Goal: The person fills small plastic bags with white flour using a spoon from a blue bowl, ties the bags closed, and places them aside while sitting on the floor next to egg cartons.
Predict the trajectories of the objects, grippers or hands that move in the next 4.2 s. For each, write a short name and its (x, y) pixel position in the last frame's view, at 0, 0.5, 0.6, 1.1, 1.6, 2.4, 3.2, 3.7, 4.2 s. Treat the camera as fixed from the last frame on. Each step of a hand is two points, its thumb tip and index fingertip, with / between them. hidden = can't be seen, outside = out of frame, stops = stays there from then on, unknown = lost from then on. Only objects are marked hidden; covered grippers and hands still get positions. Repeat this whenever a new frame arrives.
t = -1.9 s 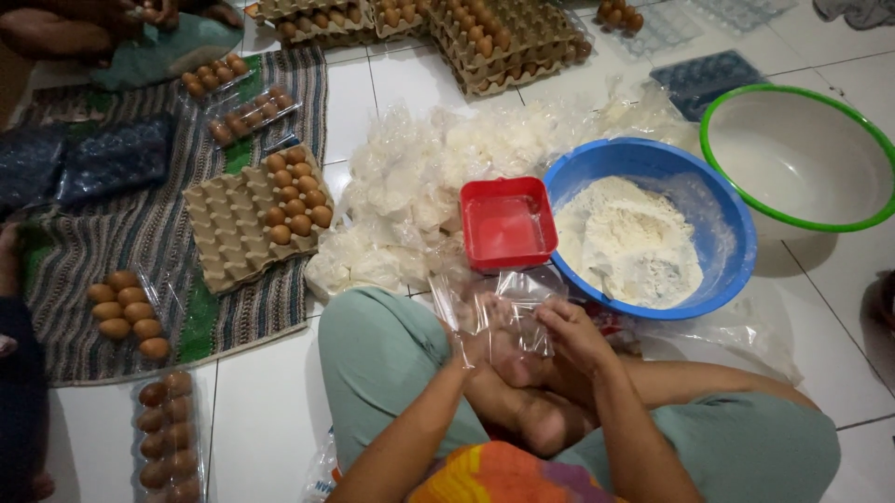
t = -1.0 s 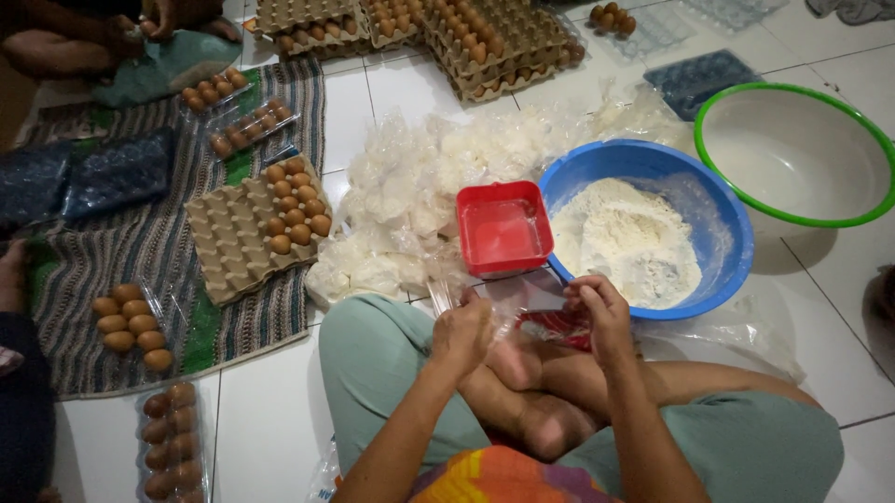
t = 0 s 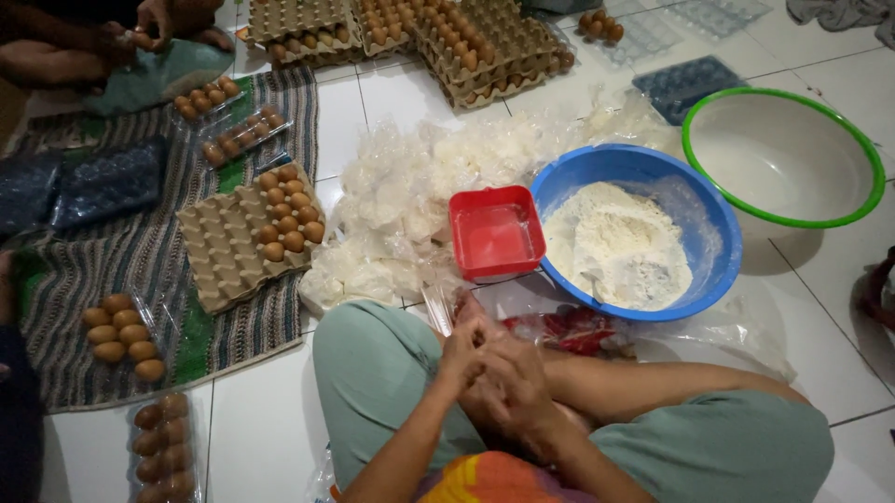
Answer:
small clear plastic bag: (485, 355) (495, 349) (494, 346) (503, 347) (502, 346) (509, 346) (503, 340) (519, 352) (500, 336)
left hand: (496, 339)/(483, 344) (502, 343)/(502, 341) (505, 344)/(505, 343) (491, 334)/(490, 335) (481, 327)/(473, 338) (496, 343)/(495, 343) (483, 344)/(474, 342) (516, 358)/(502, 354) (477, 335)/(472, 327)
right hand: (489, 388)/(490, 355) (491, 342)/(506, 326) (494, 342)/(510, 322) (520, 340)/(517, 337) (526, 328)/(522, 313) (520, 334)/(520, 318) (503, 351)/(505, 324) (530, 338)/(532, 323) (508, 341)/(511, 315)

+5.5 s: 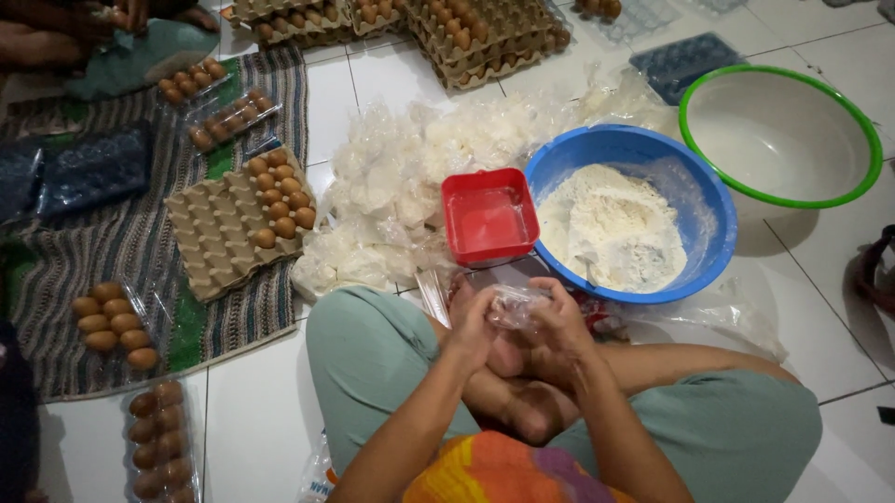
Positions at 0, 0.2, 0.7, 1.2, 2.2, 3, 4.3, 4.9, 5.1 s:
small clear plastic bag: (515, 307) (532, 317) (519, 307) (534, 304) (520, 325) (502, 330) (518, 320) stops
left hand: (503, 288)/(500, 302) (535, 313)/(531, 317) (503, 300)/(494, 290) (515, 323)/(540, 312) (519, 323)/(531, 304) (493, 324)/(491, 316) (488, 315)/(488, 331) (491, 313)/(480, 296) (525, 339)/(510, 310)
right hand: (525, 305)/(531, 282) (534, 291)/(541, 291) (534, 289)/(536, 291) (548, 294)/(558, 284) (510, 338)/(506, 329) (481, 339)/(495, 323) (503, 332)/(513, 284) (498, 335)/(508, 289) (498, 332)/(506, 306)

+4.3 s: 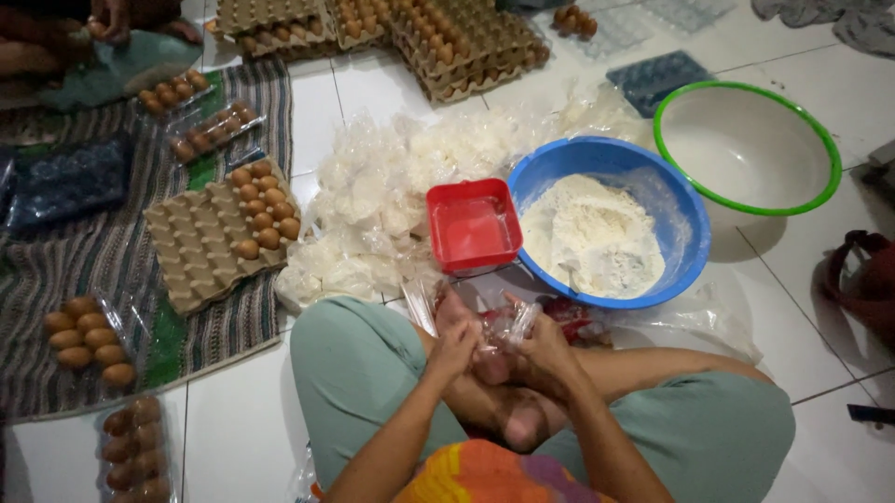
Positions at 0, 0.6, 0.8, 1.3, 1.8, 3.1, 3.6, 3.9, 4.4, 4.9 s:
small clear plastic bag: (508, 328) (505, 332) (506, 330) (498, 326) (497, 322) (494, 316) (505, 317) (502, 323) (502, 325) (472, 241)
left hand: (478, 324)/(478, 341) (482, 322)/(471, 305) (515, 347)/(500, 318) (488, 309)/(485, 315) (479, 324)/(471, 326) (494, 322)/(498, 304) (496, 319)/(502, 306) (496, 332)/(507, 312) (487, 330)/(508, 308) (470, 256)/(451, 207)
right hand: (494, 341)/(503, 292) (489, 344)/(498, 298) (489, 341)/(496, 315) (503, 321)/(521, 303) (511, 322)/(519, 295) (509, 330)/(502, 323) (520, 330)/(505, 315) (521, 327)/(504, 314) (525, 326)/(505, 308) (568, 301)/(560, 290)

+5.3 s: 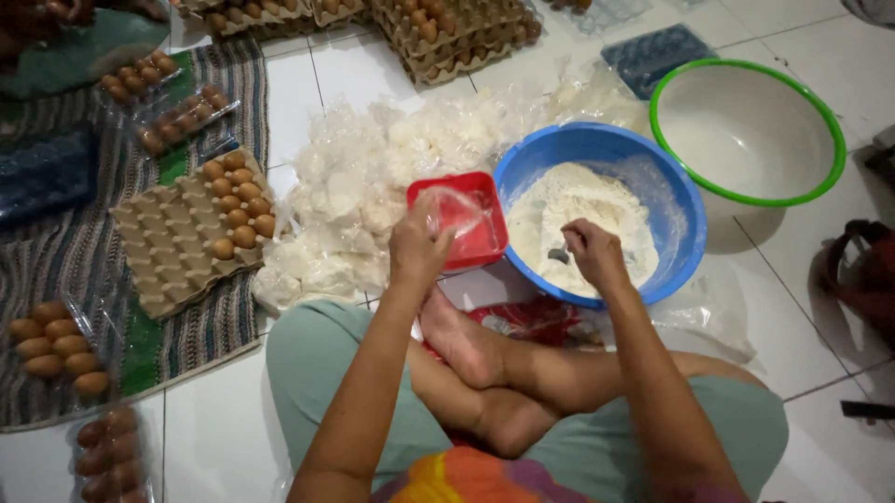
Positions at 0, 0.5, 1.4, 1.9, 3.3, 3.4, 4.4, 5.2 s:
metal spoon: (562, 253) (572, 221) (558, 242) (564, 241) (499, 221) (486, 223) (536, 221) (550, 258)
left hand: (457, 230)/(436, 194) (458, 234)/(443, 197) (450, 228)/(429, 189) (447, 226)/(425, 189) (461, 231)/(451, 194) (458, 231)/(449, 195) (444, 236)/(452, 206) (450, 235)/(451, 205)
right hand: (563, 236)/(560, 233) (594, 222)/(584, 220) (586, 226)/(572, 232) (608, 230)/(593, 231) (530, 214)/(516, 214) (510, 220)/(499, 217) (579, 244)/(562, 247) (569, 241)/(557, 248)

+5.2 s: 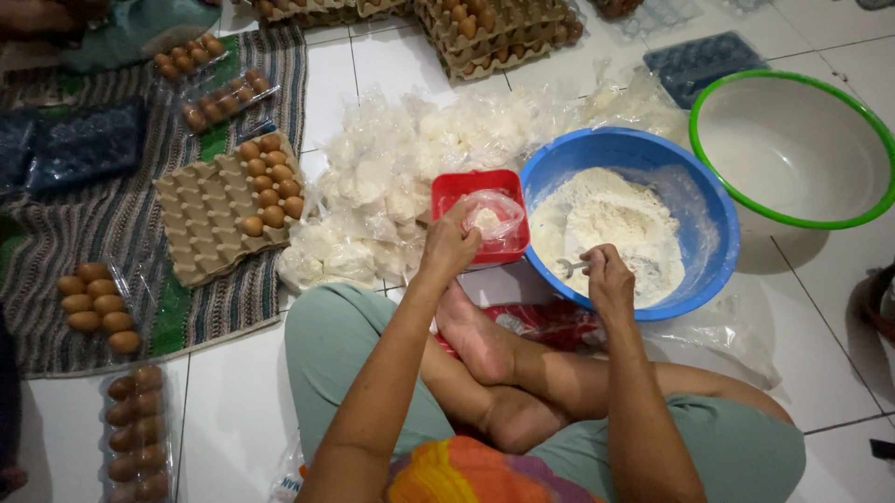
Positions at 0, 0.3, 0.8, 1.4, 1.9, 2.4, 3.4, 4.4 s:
metal spoon: (576, 265) (575, 264) (587, 251) (571, 248) (579, 250) (574, 225) (584, 210) (557, 244)
right hand: (598, 250)/(585, 256) (609, 248)/(591, 255) (631, 245)/(613, 246) (612, 239)/(592, 242) (636, 248)/(621, 247) (641, 232)/(623, 232) (633, 241)/(619, 236) (582, 242)/(568, 242)

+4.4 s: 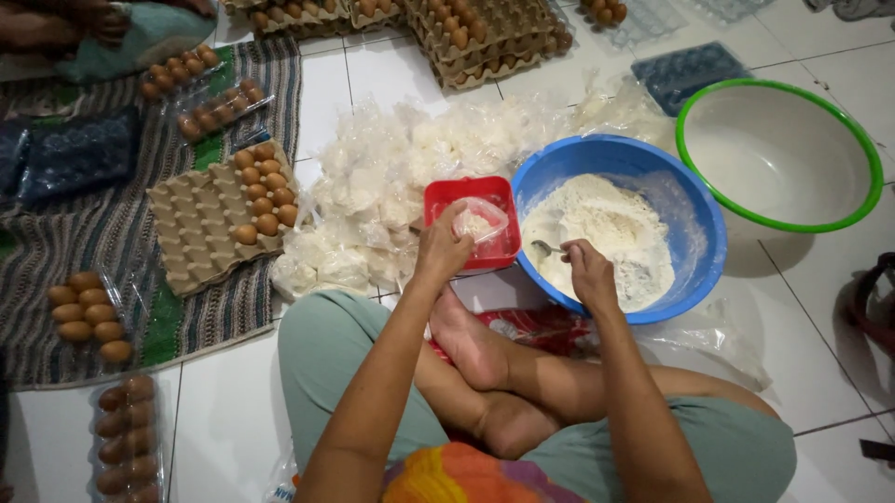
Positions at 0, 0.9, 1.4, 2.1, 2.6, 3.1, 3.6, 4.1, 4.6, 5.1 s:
metal spoon: (551, 249) (566, 258) (576, 257) (583, 238) (520, 237) (570, 220) (578, 277) (578, 261) (568, 255) (570, 257)
right hand: (576, 246)/(563, 246) (599, 245)/(578, 251) (626, 250)/(614, 250) (638, 248)/(625, 248) (560, 255)/(541, 249) (603, 251)/(585, 246) (594, 255)/(582, 265) (628, 256)/(614, 254) (600, 247)/(582, 248) (620, 250)/(607, 249)

